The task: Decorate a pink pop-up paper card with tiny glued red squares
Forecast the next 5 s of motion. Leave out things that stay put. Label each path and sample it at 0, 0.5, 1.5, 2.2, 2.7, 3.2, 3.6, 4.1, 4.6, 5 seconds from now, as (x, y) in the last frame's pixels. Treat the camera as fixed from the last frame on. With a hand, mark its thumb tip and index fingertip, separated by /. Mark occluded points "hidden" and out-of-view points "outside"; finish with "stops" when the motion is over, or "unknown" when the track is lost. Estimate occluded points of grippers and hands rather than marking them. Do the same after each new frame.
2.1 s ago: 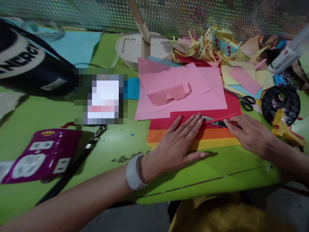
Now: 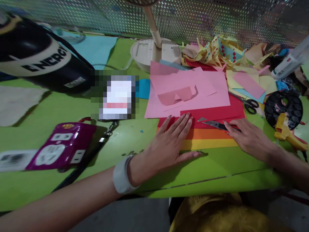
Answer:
utility knife: (220, 126) (215, 124) (214, 128) (208, 128) (207, 130) (204, 133) (208, 135) (220, 133) (220, 110) (219, 112)
thin red paper strip: hidden hidden hidden hidden hidden hidden hidden (199, 125) (210, 98) (206, 105)
left hand: (200, 157)/(197, 119) (200, 157)/(195, 118) (190, 157)/(190, 119) (192, 162)/(190, 120) (187, 157)/(187, 117) (186, 154)/(187, 116) (189, 151)/(191, 119) (183, 132)/(189, 131) (192, 87)/(169, 102) (206, 97)/(201, 101)
right hand: (234, 132)/(223, 125) (230, 131)/(218, 123) (228, 133)/(217, 127) (222, 134)/(212, 126) (222, 135)/(210, 127) (220, 136)/(207, 130) (222, 139)/(209, 133) (236, 137)/(224, 131) (231, 111)/(228, 103) (251, 110)/(249, 105)

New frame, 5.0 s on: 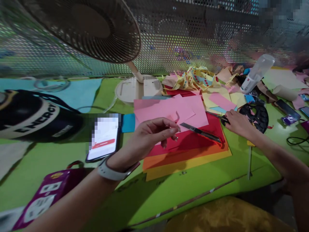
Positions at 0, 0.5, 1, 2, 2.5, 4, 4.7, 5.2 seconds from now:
black-handled scissors: (222, 118) (226, 117) (203, 140) (199, 142) stops
thin red paper strip: (181, 133) (185, 138) (184, 136) (181, 132) (182, 134) (179, 136) stops
left hand: (178, 129)/(176, 131) (184, 136)/(184, 140) (181, 136)/(183, 131) (177, 133)/(177, 132) (178, 134)/(181, 130) (180, 136)/(180, 141) stops
right hand: (229, 122)/(227, 118) (230, 121)/(231, 118) (197, 146)/(204, 145) (199, 149)/(205, 145) (199, 152)/(207, 148) (200, 153)/(207, 150) stops

